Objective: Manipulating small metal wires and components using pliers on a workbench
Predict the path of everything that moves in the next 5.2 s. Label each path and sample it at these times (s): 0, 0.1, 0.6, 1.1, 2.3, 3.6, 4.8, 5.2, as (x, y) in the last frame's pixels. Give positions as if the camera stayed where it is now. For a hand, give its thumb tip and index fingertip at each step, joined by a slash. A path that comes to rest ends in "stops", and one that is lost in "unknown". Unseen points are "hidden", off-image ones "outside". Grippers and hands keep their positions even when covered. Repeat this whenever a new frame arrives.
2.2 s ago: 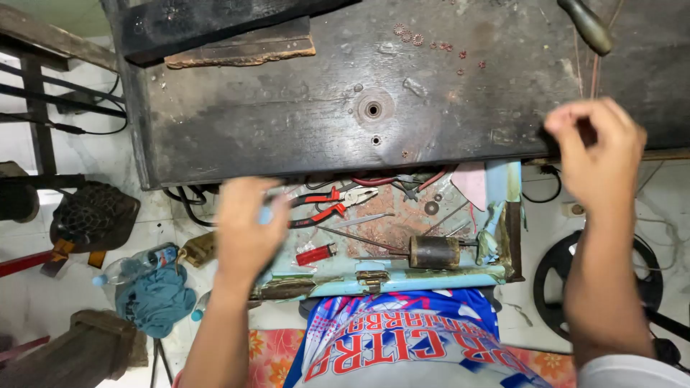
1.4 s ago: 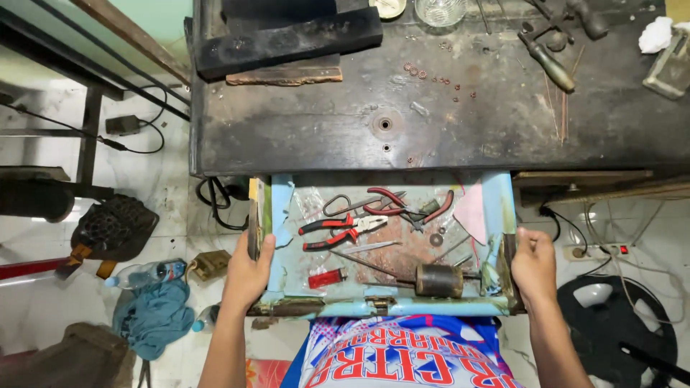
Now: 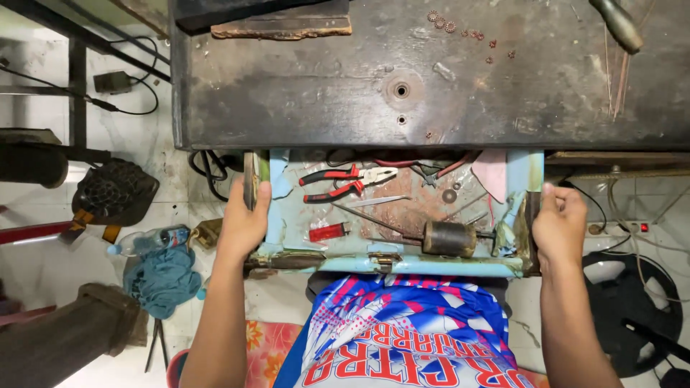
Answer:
light blue lined wooden drawer: (390, 205) (388, 202) (384, 192) stops
red and black handled pliers: (357, 179) (357, 179) (357, 179) (361, 172) (364, 184) (420, 195) (421, 173) (423, 176)
small brass-coloured metal piece: hidden hidden hidden hidden hidden hidden (458, 117) (448, 128)
left hand: (265, 183)/(259, 184) (263, 178)/(248, 171) (377, 227)/(368, 224) (370, 190)/(382, 174) (352, 208)/(358, 170) (423, 209)/(437, 204) (425, 186)/(443, 185) (421, 194)/(449, 171)
right hand: (549, 185)/(544, 191) (547, 185)/(545, 191) (524, 179)/(523, 181) (505, 177)/(502, 168) (449, 256)/(452, 220) (487, 128)/(487, 128) (462, 123)/(467, 115) (458, 127)/(456, 127)

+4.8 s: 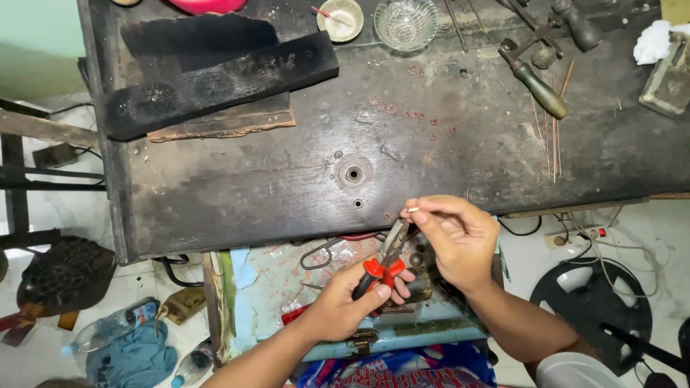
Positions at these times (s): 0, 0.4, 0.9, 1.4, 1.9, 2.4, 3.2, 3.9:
red and black handled pliers: (385, 267) (387, 275) (386, 282) stops
small brass-coloured metal piece: (412, 210) (404, 225) (403, 235) (403, 233) (402, 232) (402, 231) (402, 228) (404, 225)
left hand: (390, 288)/(408, 278) (386, 303)/(412, 267) (378, 312)/(413, 281) (379, 312)/(412, 287) (378, 312)/(412, 286) (377, 311)/(409, 289) (376, 309)/(407, 287) (378, 315)/(411, 284)
right hand: (416, 216)/(420, 209) (413, 224)/(412, 224) (411, 233)/(408, 233) (409, 228)/(405, 230) (410, 228)/(408, 231) (410, 226)/(407, 230) (409, 224)/(406, 228) (411, 224)/(412, 224)

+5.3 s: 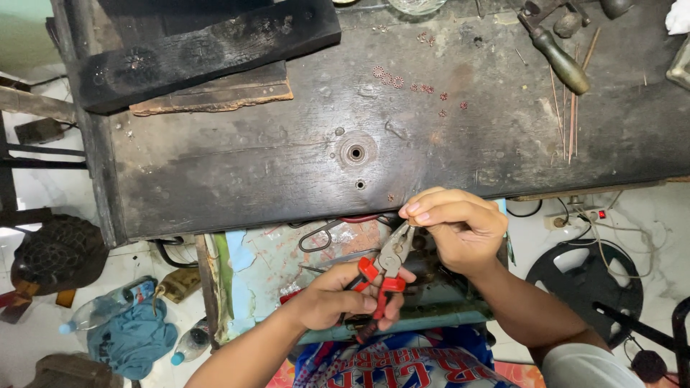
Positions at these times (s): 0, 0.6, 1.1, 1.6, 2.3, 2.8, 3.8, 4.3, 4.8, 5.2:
small brass-coloured metal piece: (413, 222) (409, 222) (412, 226) (413, 228) (414, 226) (414, 226) (414, 215) (412, 206) (410, 212) (407, 211)
left hand: (377, 307)/(412, 279) (376, 309)/(416, 274) (375, 310)/(412, 280) (372, 313)/(412, 286) (369, 313)/(407, 292) (366, 317)/(409, 291) (382, 294)/(406, 266) (375, 295)/(405, 265) (357, 298)/(403, 282) (351, 300)/(397, 290)
right hand: (418, 214)/(421, 223) (416, 218)/(415, 221) (417, 220)/(420, 225) (416, 221)/(420, 226) (418, 223)/(416, 219) (423, 225)/(422, 212) (420, 221)/(423, 208) (416, 203)/(412, 205) stops

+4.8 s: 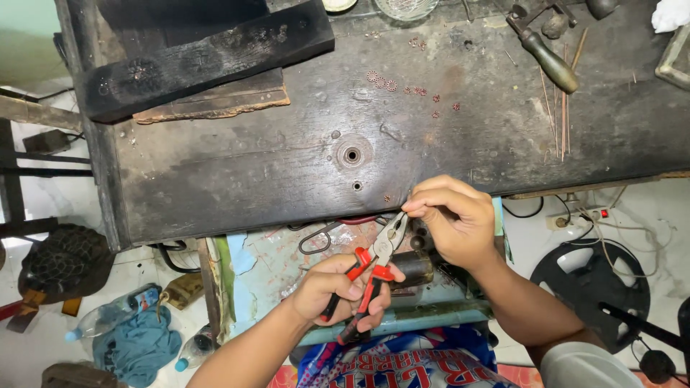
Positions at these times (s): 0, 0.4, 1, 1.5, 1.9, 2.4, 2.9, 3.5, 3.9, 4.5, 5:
red and black handled pliers: (375, 262) (369, 267) (375, 268) (359, 277) (361, 268) (379, 270) (379, 260) (378, 263) (375, 268) (376, 285) (374, 292)
small brass-coloured metal piece: (405, 210) (402, 210) (400, 211) (398, 221) (405, 225) (408, 226) (406, 221) (400, 219) (404, 224) (408, 239) (406, 245)
left hand: (355, 297)/(400, 281) (350, 299)/(395, 288) (357, 307)/(405, 289) (340, 301)/(370, 308) (351, 305)/(392, 293) (372, 305)/(405, 282) (377, 278)/(404, 270) (375, 282)/(395, 275) (364, 291)/(376, 298) (364, 309)/(390, 302) (355, 317)/(396, 310)
right hand: (412, 203)/(406, 206) (412, 208)/(410, 206) (408, 210)/(408, 206) (401, 225)/(412, 228) (409, 229)/(413, 220) (407, 235)/(409, 217) (410, 223)/(420, 220) (408, 218)/(410, 221) (410, 220)/(412, 225) (414, 233)/(415, 239) (410, 242)/(414, 246)

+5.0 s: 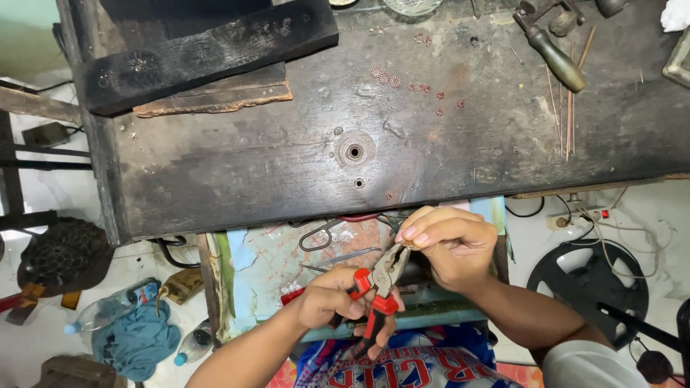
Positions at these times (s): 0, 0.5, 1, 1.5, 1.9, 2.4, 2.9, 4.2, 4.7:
red and black handled pliers: (376, 290) (378, 280) (381, 266) (371, 249) (368, 245) (365, 244) (361, 250) (361, 258) (367, 253)
small brass-coloured metal piece: (410, 244) (413, 229) (410, 220) (407, 214) (404, 210) (406, 208) (405, 217) (422, 212) (412, 217)
left hand: (356, 315)/(398, 309) (369, 307)/(395, 297) (374, 295)/(394, 285) (364, 268)/(381, 236) (362, 263)/(372, 226) (353, 263)/(371, 223) (352, 264)/(367, 226) (353, 269)/(372, 234) (359, 267)/(375, 231)
right hand: (414, 240)/(418, 245) (418, 228)/(422, 224) (418, 217)/(416, 210) (418, 211)/(413, 201) (416, 206)/(410, 199) (401, 221)/(405, 194) (401, 219)/(402, 210) (418, 220)/(422, 207) (407, 221)/(413, 208)

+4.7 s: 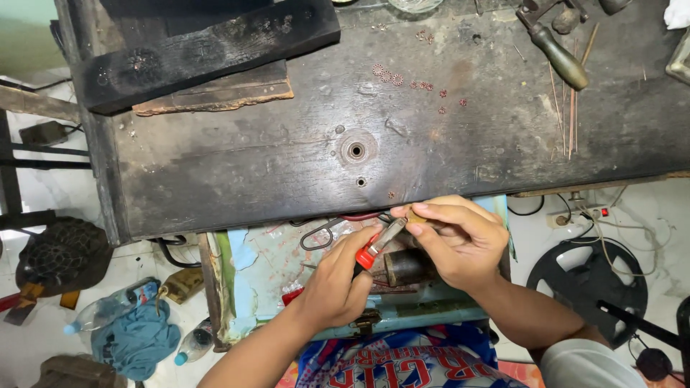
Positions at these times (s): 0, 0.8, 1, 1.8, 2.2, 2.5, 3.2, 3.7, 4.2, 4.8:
red and black handled pliers: (369, 253) (367, 249) (367, 249) (373, 256) (374, 254) (374, 253) (381, 257) (390, 272) (385, 275) (380, 257)
small brass-coloured metal piece: (415, 217) (408, 217) (407, 216) (411, 222) (408, 222) (409, 220) (418, 216) (430, 218) (427, 218) (414, 218)
left hand: (361, 267)/(377, 230) (359, 260)/(367, 219) (360, 261)/(368, 218) (374, 269)/(392, 243) (373, 269)/(393, 239) (369, 271)/(386, 232) (374, 280)/(396, 236) (382, 305)/(416, 271) (374, 306)/(414, 274) (383, 276)/(400, 247)
right hand: (410, 221)/(416, 208) (406, 218)/(411, 213) (406, 218)/(410, 216) (407, 224)/(415, 218) (404, 223)/(411, 216) (405, 221)/(412, 212) (412, 219)/(419, 208) (425, 220)/(433, 212) (422, 223)/(427, 214) (408, 222)/(416, 213)

